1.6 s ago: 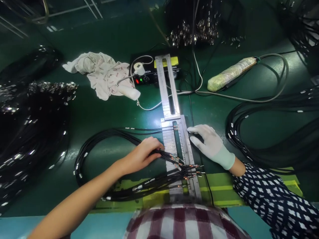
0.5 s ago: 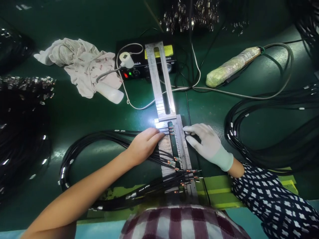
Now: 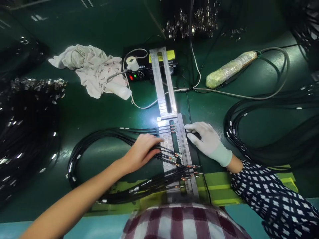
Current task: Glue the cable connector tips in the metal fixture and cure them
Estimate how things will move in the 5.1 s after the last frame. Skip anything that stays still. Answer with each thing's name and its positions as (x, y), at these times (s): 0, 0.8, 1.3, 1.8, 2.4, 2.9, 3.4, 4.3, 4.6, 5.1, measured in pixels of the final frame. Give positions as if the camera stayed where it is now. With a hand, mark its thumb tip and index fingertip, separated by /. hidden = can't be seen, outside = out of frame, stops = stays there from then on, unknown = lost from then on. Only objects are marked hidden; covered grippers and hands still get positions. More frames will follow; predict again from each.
looped bundle of black cables with connector tips: (110, 133) (113, 130) (117, 130) (114, 131) (112, 132) (116, 131) stops
left hand: (159, 148)/(163, 141) (153, 140)/(161, 134) (153, 140)/(162, 135) (151, 143)/(161, 136) (154, 144)/(161, 139) (156, 142)/(164, 137) (151, 145)/(161, 139) (155, 148)/(163, 143) (156, 147)/(165, 142) (153, 150)/(162, 143)
right hand: (189, 133)/(185, 129) (189, 133)/(185, 129) (188, 133)/(184, 129) (188, 133)/(184, 129) (190, 134)/(185, 130) (189, 134)/(184, 130) (188, 134)/(184, 131) (189, 134)/(185, 131) (189, 134)/(185, 132) (192, 142)/(177, 139)

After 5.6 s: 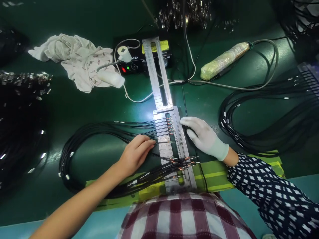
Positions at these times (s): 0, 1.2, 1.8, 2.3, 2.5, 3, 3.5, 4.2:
looped bundle of black cables with connector tips: (106, 128) (108, 126) (106, 128) (107, 127) (107, 127) (109, 126) (109, 127) (99, 129)
left hand: (151, 147)/(157, 143) (150, 146)/(159, 139) (151, 150)/(158, 145) (153, 145)/(162, 142) (152, 145)/(161, 142) (153, 145)/(163, 142) (149, 148)/(161, 142) (152, 157)/(158, 152)
right hand: (189, 130)/(180, 123) (193, 136)/(177, 135) (191, 135)/(180, 132) (190, 135)/(179, 133) (190, 135)/(180, 133) (192, 137)/(178, 137) (192, 140)/(177, 140) (190, 175)/(182, 171)

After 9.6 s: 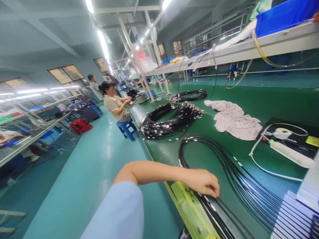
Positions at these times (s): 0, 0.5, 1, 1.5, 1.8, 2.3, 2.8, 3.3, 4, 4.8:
looped bundle of black cables with connector tips: (219, 150) (224, 154) (234, 159) (238, 161) (235, 160) (229, 159) (236, 161) (238, 163) stops
left hand: (215, 196)/(214, 195) (248, 225)/(253, 222) (271, 235)/(275, 237) (268, 234)/outside (260, 231)/outside outside (266, 238)/outside (261, 237)/outside outside outside

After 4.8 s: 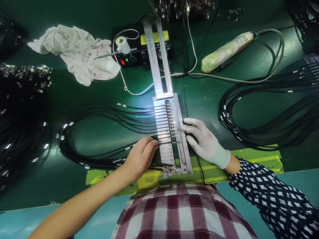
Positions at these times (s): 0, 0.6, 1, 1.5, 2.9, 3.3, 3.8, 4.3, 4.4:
left hand: (156, 148)/(159, 144) (156, 147)/(161, 142) (151, 149)/(162, 140) (147, 163)/(150, 164) (155, 150)/(165, 143) (155, 148)/(163, 144) (156, 152)/(166, 146) (150, 155)/(162, 145) (151, 154)/(162, 145)
right hand: (189, 136)/(180, 127) (189, 135)/(180, 129) (189, 136)/(180, 132) (188, 140)/(180, 136) (188, 139)/(180, 134) unknown

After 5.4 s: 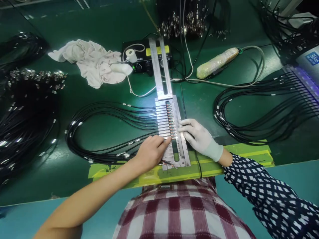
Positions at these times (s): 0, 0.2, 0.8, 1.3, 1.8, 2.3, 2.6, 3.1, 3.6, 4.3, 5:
looped bundle of black cables with connector tips: (113, 111) (112, 110) (112, 110) (114, 112) (115, 111) (117, 109) (118, 109) (118, 110) (116, 111) (118, 110) (121, 110)
left hand: (164, 145)/(171, 138) (152, 151)/(157, 148) (144, 152)/(146, 152) (159, 160)/(163, 157) (158, 150)/(163, 144) (156, 147)/(161, 143) (158, 146)/(165, 142) (156, 149)/(165, 141) (158, 160)/(162, 159) (155, 152)/(165, 146) (155, 153)/(165, 146)

